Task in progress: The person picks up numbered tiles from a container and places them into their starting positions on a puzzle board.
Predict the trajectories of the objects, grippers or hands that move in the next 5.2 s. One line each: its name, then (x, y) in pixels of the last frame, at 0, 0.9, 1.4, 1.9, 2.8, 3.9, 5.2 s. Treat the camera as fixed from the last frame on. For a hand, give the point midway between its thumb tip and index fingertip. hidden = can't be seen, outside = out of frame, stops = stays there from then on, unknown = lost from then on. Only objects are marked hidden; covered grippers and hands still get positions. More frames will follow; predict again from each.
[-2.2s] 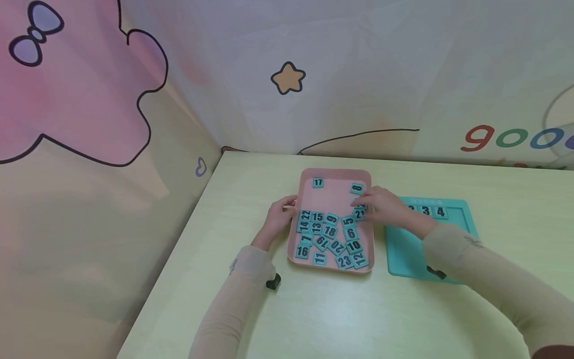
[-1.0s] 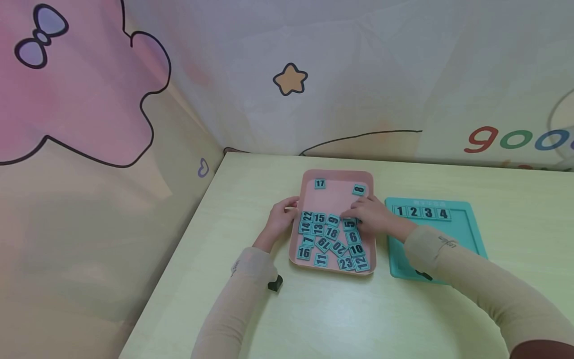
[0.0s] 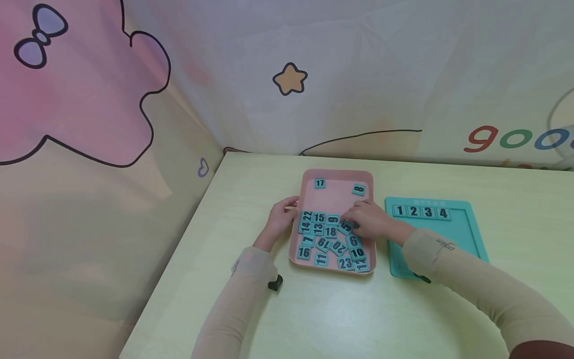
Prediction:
teal number 5 tile: (346, 227) (365, 207) (413, 198) (445, 205) (461, 214) hidden (458, 214)
right hand: (345, 223) (362, 206) (411, 199) (439, 204) (453, 214) (429, 204) (352, 240)

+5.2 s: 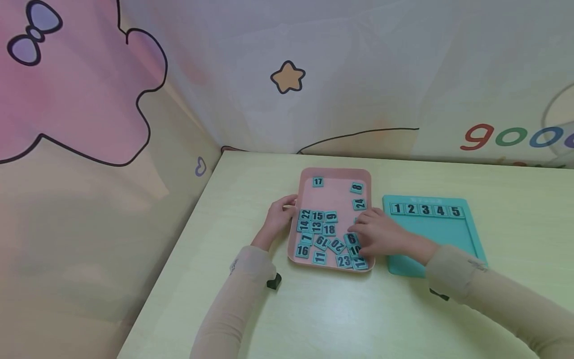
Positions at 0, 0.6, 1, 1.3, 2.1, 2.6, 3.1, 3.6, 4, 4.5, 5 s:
teal number 6 tile: (352, 239) (350, 236) (347, 232) (347, 231) (361, 215) (395, 206) (400, 216) stops
right hand: (350, 238) (349, 232) (347, 227) (346, 228) (360, 213) (391, 205) (397, 213) (396, 217) (394, 218) (389, 215) (370, 209)

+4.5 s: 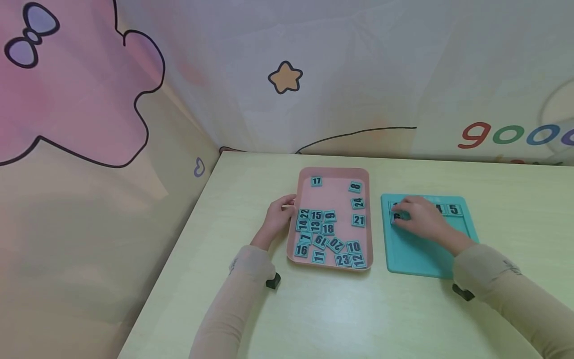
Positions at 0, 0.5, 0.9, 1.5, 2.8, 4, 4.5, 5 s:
teal number 7 tile: (304, 238) (304, 238) (304, 238) (304, 238) (306, 242) (306, 241) (323, 239) (354, 228)
right hand: (388, 214) (368, 208) (341, 216) (314, 231) (308, 237) (310, 241) (323, 235) (352, 224)

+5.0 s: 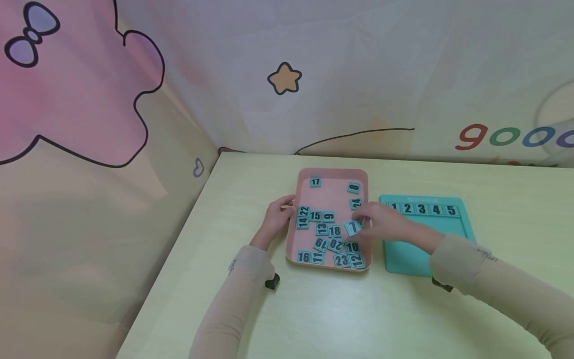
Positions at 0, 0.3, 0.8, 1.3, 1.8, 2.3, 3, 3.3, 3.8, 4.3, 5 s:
teal number 7 tile: (352, 228) (377, 214) (408, 210) (411, 218) stops
right hand: (350, 225) (376, 213) (403, 209) (407, 214) (406, 217) (406, 218) (393, 200) (378, 191) (356, 185) (350, 187) (349, 190)

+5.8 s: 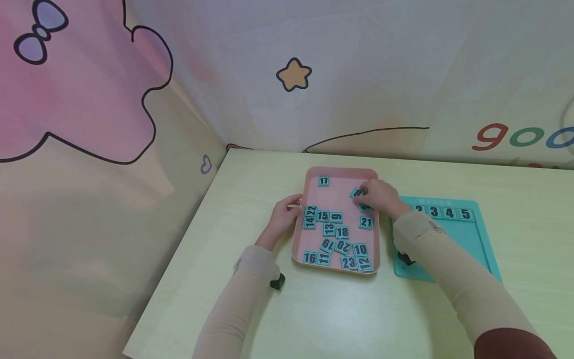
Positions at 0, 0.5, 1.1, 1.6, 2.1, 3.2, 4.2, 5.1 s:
teal number 8 tile: (359, 193) (361, 189) (377, 188) (421, 200) (437, 219) hidden (437, 223) (437, 223)
right hand: (355, 197) (356, 191) (375, 188) (416, 200) (431, 218) (417, 212) (352, 210) (335, 213)

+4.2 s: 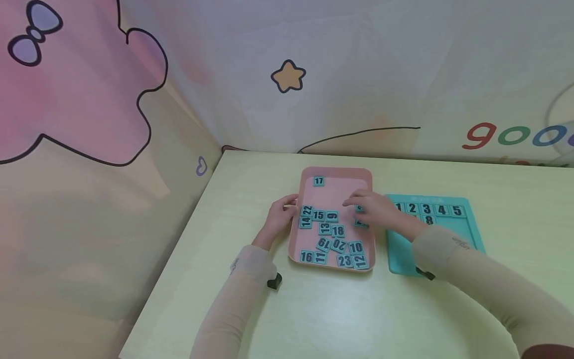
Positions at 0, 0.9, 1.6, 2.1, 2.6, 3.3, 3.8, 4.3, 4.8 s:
teal number 9 tile: (332, 215) (331, 216) (338, 218) (367, 201) (417, 202) (447, 218) (444, 222) (445, 223) hidden
right hand: (346, 209) (330, 212) (339, 217) (366, 203) (414, 201) (442, 217) (438, 219) (430, 205) (383, 217)

